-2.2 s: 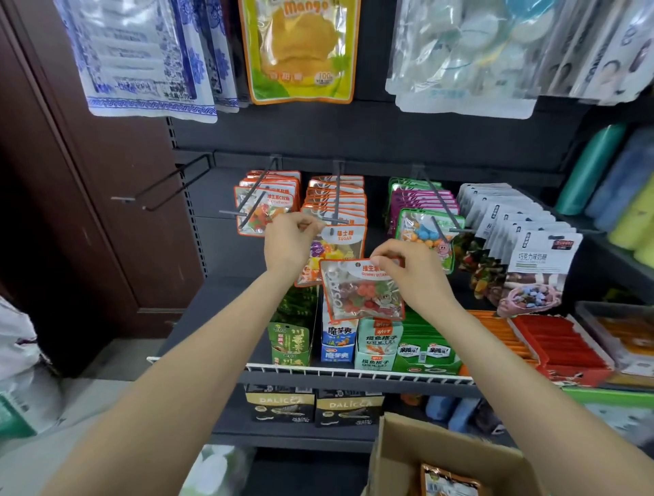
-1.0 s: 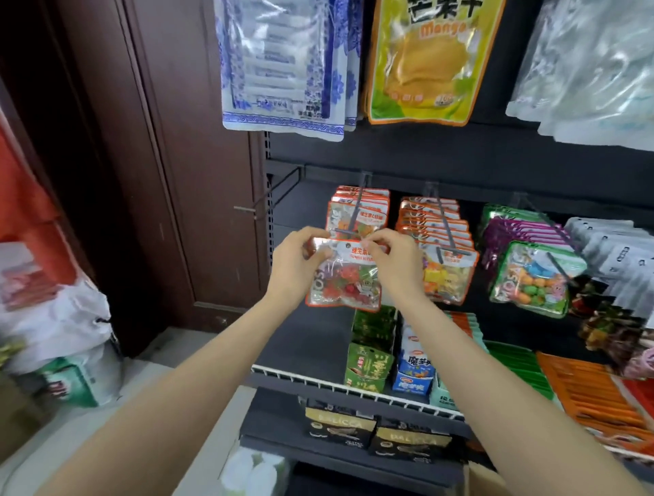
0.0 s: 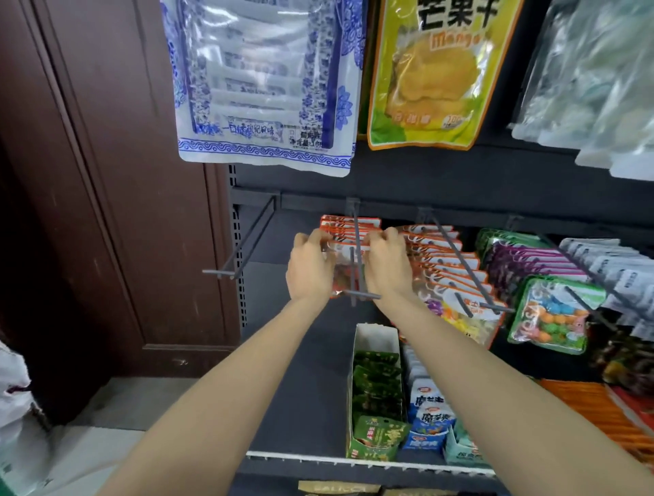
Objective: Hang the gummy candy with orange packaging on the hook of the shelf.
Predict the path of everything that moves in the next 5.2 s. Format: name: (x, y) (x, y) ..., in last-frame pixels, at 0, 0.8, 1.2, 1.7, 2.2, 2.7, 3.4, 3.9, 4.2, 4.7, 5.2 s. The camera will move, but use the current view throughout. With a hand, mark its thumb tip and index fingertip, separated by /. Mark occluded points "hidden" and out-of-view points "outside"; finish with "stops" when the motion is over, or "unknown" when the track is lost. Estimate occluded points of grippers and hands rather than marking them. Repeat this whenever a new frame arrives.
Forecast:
orange-edged packet of yellow square candies: hidden hidden outside outside outside outside (382, 446) (283, 356) (282, 352) (303, 353) (458, 400)
orange-edged packet of colorful gummy beans: hidden hidden hidden hidden outside outside (423, 401) (347, 321) (350, 319) (342, 278) (344, 278)
left hand: (328, 250)/(329, 235) outside outside outside outside outside (344, 381)/(347, 373) (258, 313)/(268, 309) (258, 306)/(269, 304) (282, 302)/(293, 303) (433, 340)/(434, 340)
right hand: (368, 251)/(370, 236) outside outside outside outside outside (470, 407)/(455, 400) (358, 298)/(355, 293) (362, 294)/(358, 287) (366, 260)/(362, 275) (489, 357)/(483, 346)

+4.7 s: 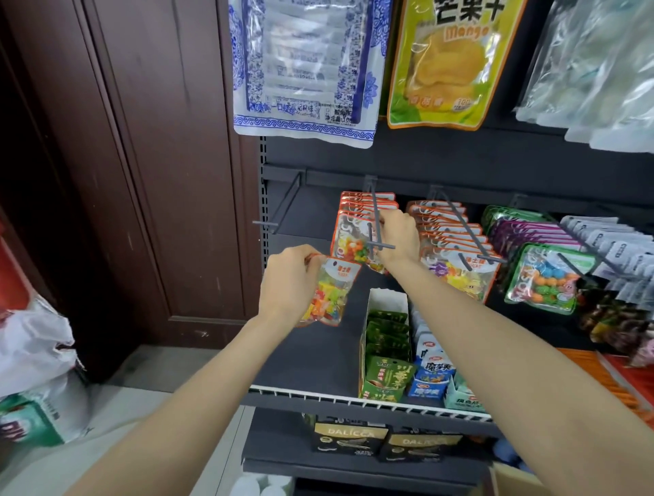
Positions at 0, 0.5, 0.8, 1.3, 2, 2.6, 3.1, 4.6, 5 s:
orange-edged packet of yellow square candies: (330, 291) (454, 332) (473, 302) (461, 286) (467, 274) stops
green packet of round candies: outside outside outside outside outside outside outside outside (622, 331)
left hand: (313, 251)/(321, 254) (437, 286)/(438, 288) (452, 258)/(453, 260) (438, 251)/(436, 246) (519, 444)/(515, 443) outside outside (574, 365)/(550, 365) (553, 295)/(536, 294)
right hand: (383, 224)/(379, 235) (484, 301)/(479, 292) (503, 267)/(502, 263) (494, 259)/(493, 253) (580, 492)/(567, 476) outside outside outside (647, 321)/(631, 323)

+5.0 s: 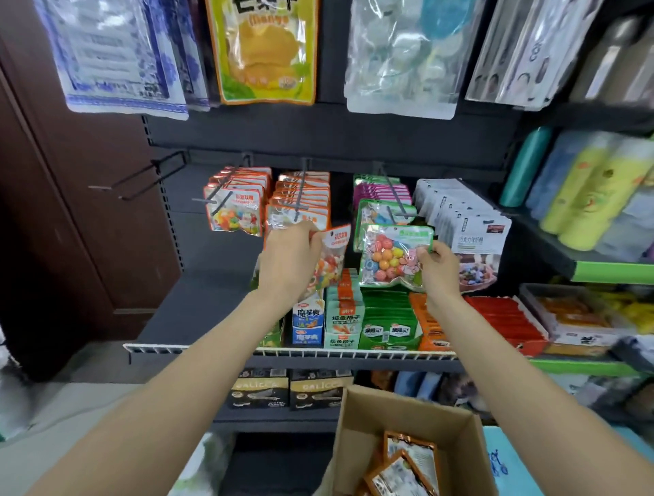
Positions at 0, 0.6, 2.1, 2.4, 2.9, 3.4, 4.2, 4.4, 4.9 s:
orange-edged packet of colorful gummy beans: (326, 260) (339, 254) (281, 250) (275, 250) (213, 246) (228, 235) (238, 213) stops
green packet of round candies: (394, 257) (396, 253) (390, 237) stops
left hand: (317, 227)/(316, 230) (326, 223)/(327, 228) (262, 224)/(253, 217) (257, 229)/(249, 214) (178, 226)/(186, 211) (192, 214)/(196, 198) (229, 265)/(231, 252) (297, 351)/(302, 341) outside
right hand: (422, 249)/(419, 254) (421, 242)/(417, 249) (293, 241)/(297, 209) (283, 244)/(290, 210) (219, 237)/(225, 206) (230, 228)/(234, 196) (252, 270)/(243, 250) (322, 366)/(312, 357) outside

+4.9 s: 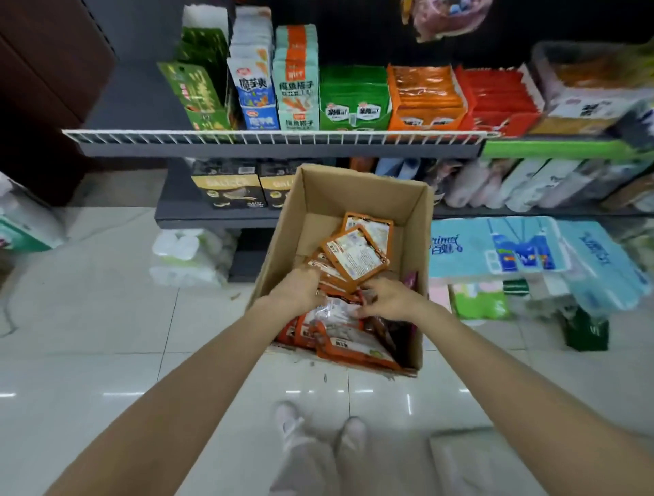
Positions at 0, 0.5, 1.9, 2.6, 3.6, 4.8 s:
orange-edged packet of red and green gummies: (329, 315) (324, 271) outside outside outside outside
orange-edged packet of multicolor square candies: (358, 343) (388, 263) outside outside outside outside
left hand: (327, 300)/(322, 282) (306, 250)/(303, 246) outside outside outside outside
right hand: (350, 315)/(351, 292) (392, 242)/(384, 230) outside outside outside outside

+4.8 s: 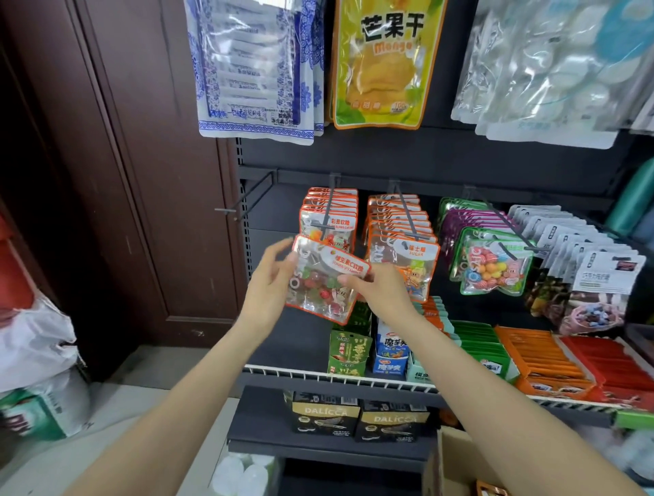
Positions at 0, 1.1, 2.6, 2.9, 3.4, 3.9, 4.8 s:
orange-edged packet of red and green gummies: (325, 280) (326, 240) hidden hidden (326, 233) stops
orange-edged packet of colorful gummy beans: hidden hidden outside outside outside outside (346, 317)
orange-edged packet of orange and yellow square candies: hidden hidden outside outside outside outside (399, 274)
left hand: (295, 253)/(299, 242) (312, 245)/(309, 213) outside outside outside (533, 460)/(534, 454) (348, 268)/(354, 267)
right hand: (339, 275)/(339, 271) (326, 247)/(339, 214) outside outside outside (582, 464)/(582, 434) (417, 249)/(412, 252)

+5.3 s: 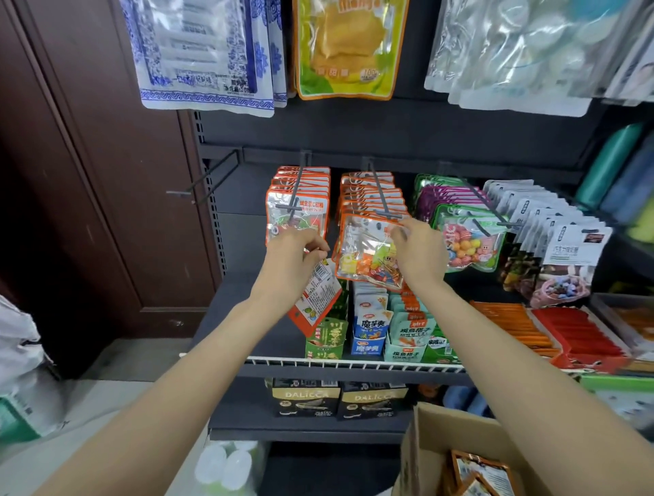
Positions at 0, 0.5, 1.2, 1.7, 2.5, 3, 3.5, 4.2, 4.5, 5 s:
orange-edged packet of colorful gummy beans: (316, 297) (311, 297) (314, 276) (288, 250) (285, 240) (285, 222) (309, 234) hidden hidden hidden
left hand: (319, 246)/(326, 247) (316, 250)/(322, 250) (287, 244)/(290, 243) (274, 262)/(269, 220) (276, 260)/(269, 208) (278, 244)/(270, 202) (374, 353)/(375, 344) outside outside outside
right hand: (395, 223)/(395, 235) (368, 247)/(384, 222) (310, 313)/(318, 271) (297, 243)/(298, 235) (297, 236)/(305, 204) (312, 247)/(309, 197) (400, 356)/(389, 344) outside outside outside

